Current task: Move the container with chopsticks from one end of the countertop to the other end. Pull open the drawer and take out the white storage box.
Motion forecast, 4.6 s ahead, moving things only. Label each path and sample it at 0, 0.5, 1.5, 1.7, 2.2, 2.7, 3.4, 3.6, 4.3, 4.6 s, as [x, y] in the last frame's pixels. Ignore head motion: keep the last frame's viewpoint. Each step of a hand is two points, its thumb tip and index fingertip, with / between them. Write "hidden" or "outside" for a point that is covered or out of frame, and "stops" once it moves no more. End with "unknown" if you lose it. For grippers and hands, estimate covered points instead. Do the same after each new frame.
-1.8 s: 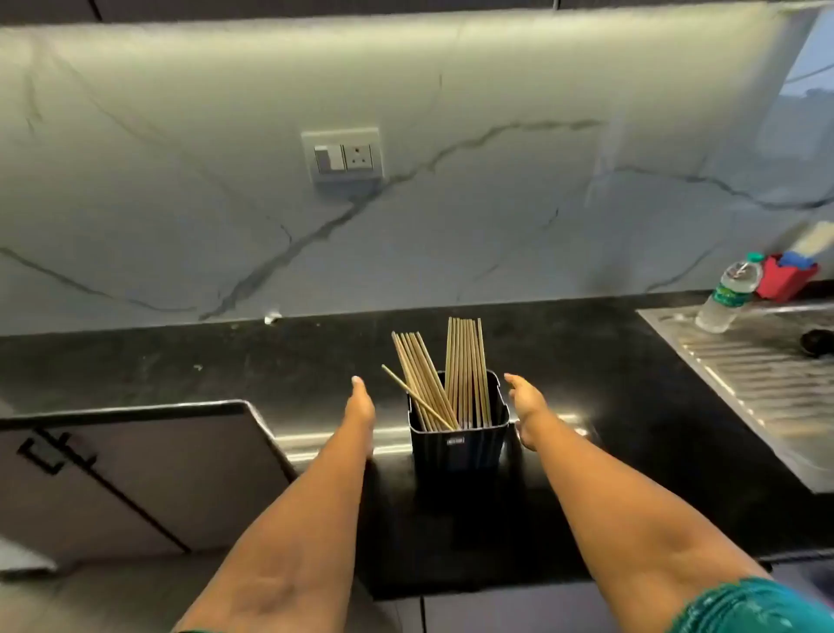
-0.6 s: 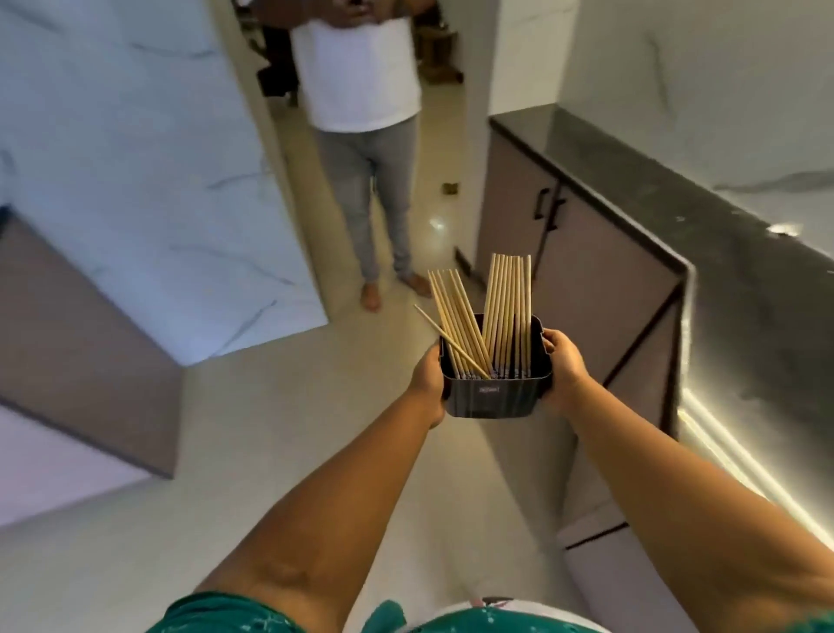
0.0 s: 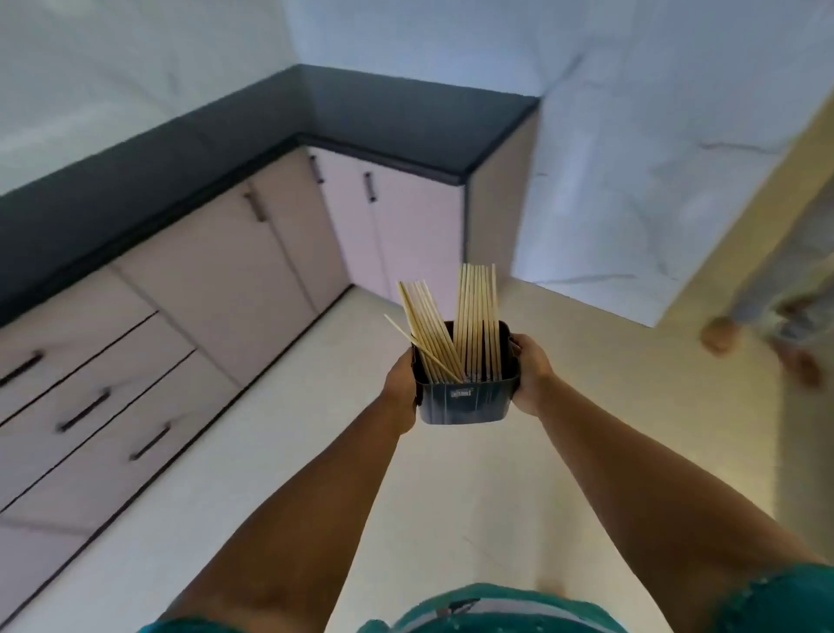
dark ribbed container: [464, 381] [212, 354] outside outside outside stops
kitchen drawer with black handle: [33, 355] [33, 355] [33, 355] [33, 355] [33, 355] [33, 355] [33, 355] [33, 355] [19, 377] [32, 395]
bunch of wooden chopsticks: [486, 322] [193, 292] outside outside outside stops
bunch of wooden chopsticks: [467, 321] [172, 301] outside outside outside stops
left hand: [421, 343]/[445, 352] [133, 349]/[161, 349] outside outside outside outside outside outside [1, 390]/[15, 397] [21, 424]/[35, 430]
right hand: [510, 338]/[479, 347] [212, 294]/[195, 314] outside outside outside outside outside [25, 363]/[10, 361] [42, 379]/[43, 385] [60, 409]/[64, 418]

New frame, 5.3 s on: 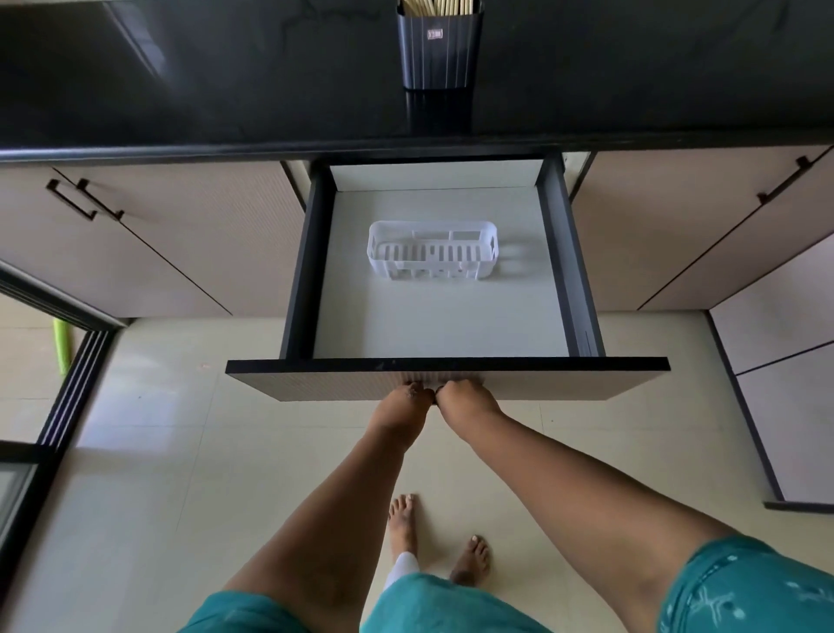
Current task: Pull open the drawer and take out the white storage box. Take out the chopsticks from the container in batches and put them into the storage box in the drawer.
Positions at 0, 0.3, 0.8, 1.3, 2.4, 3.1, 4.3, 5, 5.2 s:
kitchen drawer with black handle: [440, 294] [441, 298] [426, 271] stops
white slotted storage box: [433, 251] [433, 251] [433, 251] [439, 253] [434, 282] [435, 290] [438, 301] stops
bunch of wooden chopsticks: [459, 8] [459, 8] [459, 8] [459, 8] [459, 8] [459, 8] [459, 8] outside outside
left hand: [426, 399]/[426, 405] [427, 406]/[422, 408] [434, 338]/[427, 340] [400, 231]/[381, 218] [357, 277]/[369, 269] [364, 279]/[359, 261] outside outside outside
right hand: [458, 403]/[449, 404] [463, 414]/[452, 418] [451, 350]/[459, 355] [480, 234]/[491, 225] [499, 264]/[499, 245] [500, 271]/[502, 249] [433, 4]/outside outside outside

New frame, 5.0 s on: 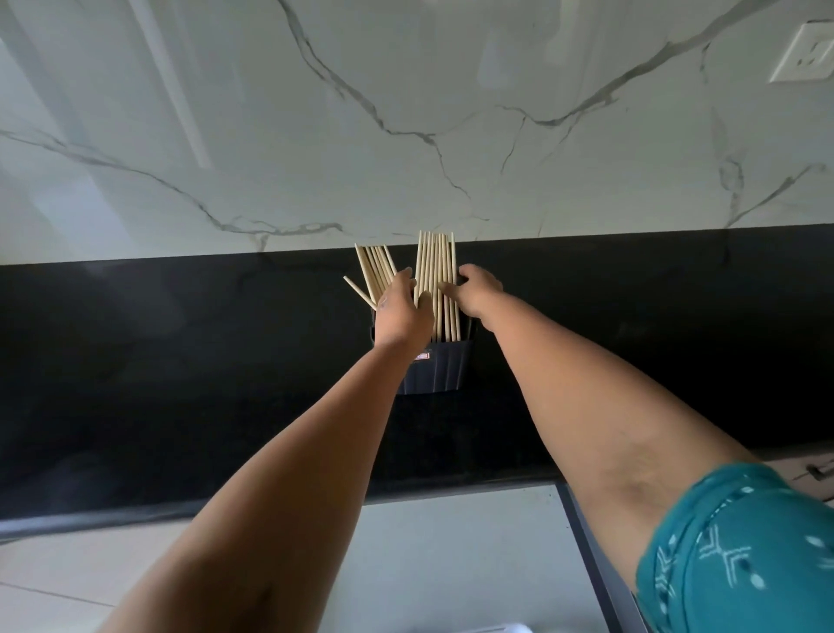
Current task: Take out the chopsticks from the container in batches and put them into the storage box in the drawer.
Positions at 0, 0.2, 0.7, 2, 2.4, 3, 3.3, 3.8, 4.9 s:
bunch of wooden chopsticks: [444, 286] [442, 286] [441, 285] [357, 587] outside outside outside outside outside
right hand: [440, 281]/[451, 276] [441, 280]/[444, 282] [430, 283]/[443, 275] outside/[458, 569] outside outside outside outside [420, 486]/[423, 483]

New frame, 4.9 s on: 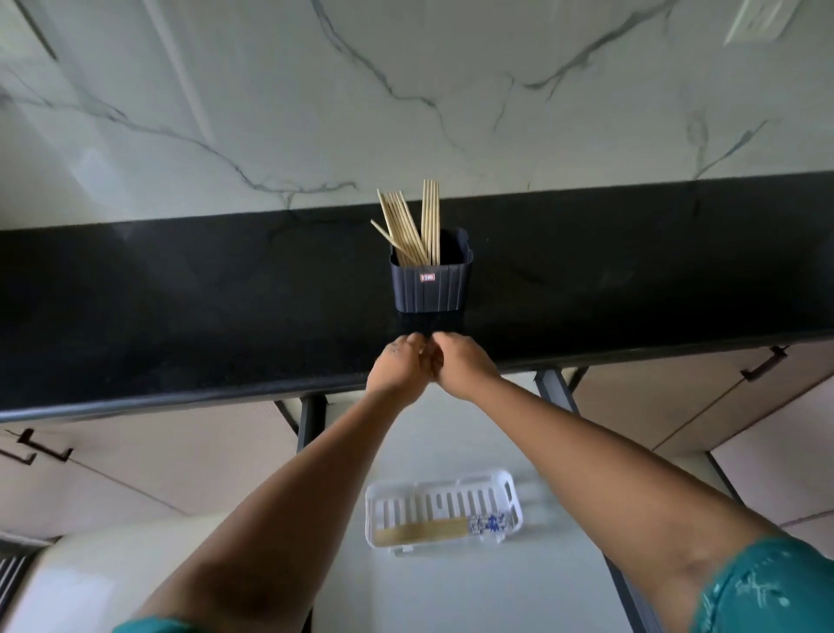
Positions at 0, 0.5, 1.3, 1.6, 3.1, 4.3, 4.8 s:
bunch of wooden chopsticks: [431, 223] [431, 223] [416, 219] [432, 222] [416, 486] [430, 509] [437, 514]
left hand: [427, 349]/[425, 352] [415, 238]/[413, 230] [413, 254]/[419, 243] [411, 259]/[420, 244] [413, 475]/[424, 473] [395, 509]/[392, 491] [429, 516]/[415, 490]
right hand: [432, 358]/[434, 357] [433, 241]/[439, 241] [421, 246]/[432, 248] [425, 243]/[435, 248] [472, 501]/[459, 486] [477, 501]/[463, 498] [468, 500]/[454, 499]

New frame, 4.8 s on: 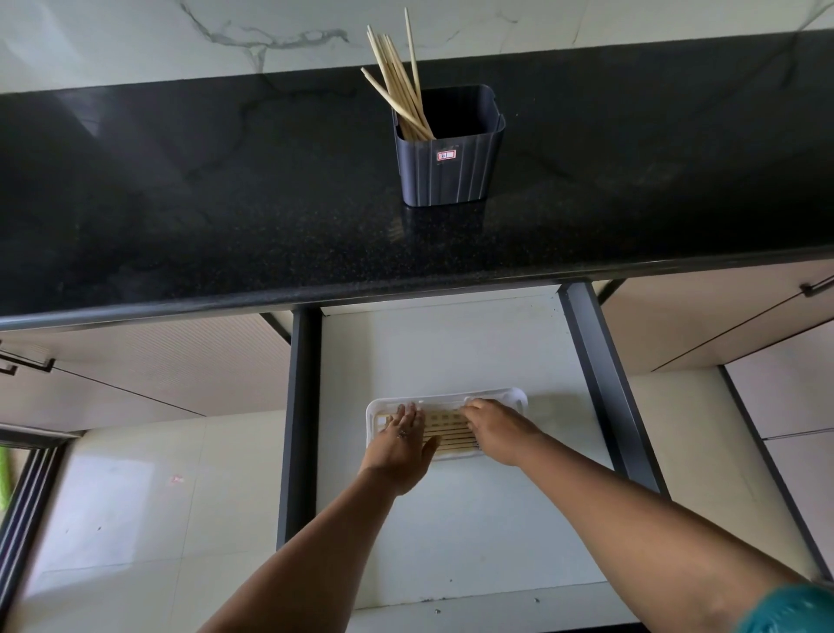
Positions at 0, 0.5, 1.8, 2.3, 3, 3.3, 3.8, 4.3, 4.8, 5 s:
bunch of wooden chopsticks: [405, 90] [405, 90] [406, 96] [435, 61] [531, 235] [509, 321] [446, 342] [457, 410] [442, 420] [439, 420]
left hand: [435, 435]/[420, 407] [434, 427]/[425, 401] [391, 130]/[370, 99] [392, 125]/[365, 91] [503, 270]/[504, 284] [494, 352]/[502, 373] [397, 417]/[403, 406] [374, 431]/[377, 430] [365, 437]/[378, 429] [365, 432]/[376, 426]
right hand: [478, 418]/[462, 416] [475, 413]/[467, 412] [419, 142]/[433, 138] [436, 87]/[431, 89] [516, 233]/[503, 225] [498, 316]/[484, 312] [462, 376]/[458, 375] [459, 418]/[445, 402] [495, 425]/[479, 408] [495, 415]/[475, 402]

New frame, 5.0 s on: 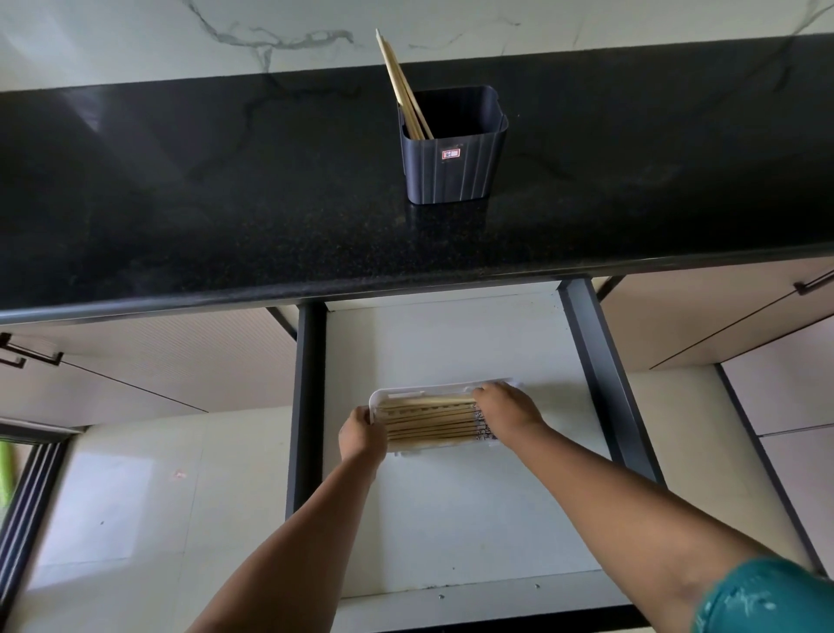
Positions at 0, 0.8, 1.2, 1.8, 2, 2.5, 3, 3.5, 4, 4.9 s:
bunch of wooden chopsticks: [405, 90] [405, 90] [405, 90] [405, 90] [405, 90] [405, 90] [405, 90] [405, 76] [439, 221] [439, 404]
left hand: [370, 424]/[380, 418] [379, 404]/[375, 398] [439, 433]/[414, 397] [422, 433]/[410, 417] [427, 419]/[415, 403] [435, 240]/[427, 224] [395, 85]/[388, 76] [397, 97]/[368, 98] [408, 189]/[410, 182] [378, 392]/[392, 395]
right hand: [497, 407]/[476, 396] [484, 410]/[476, 403] [465, 415]/[470, 414] [470, 414]/[476, 416] [469, 401]/[470, 396] [450, 239]/[464, 256] [423, 111]/[444, 115] [407, 111]/[412, 123] [441, 254]/[436, 224] [494, 413]/[499, 402]

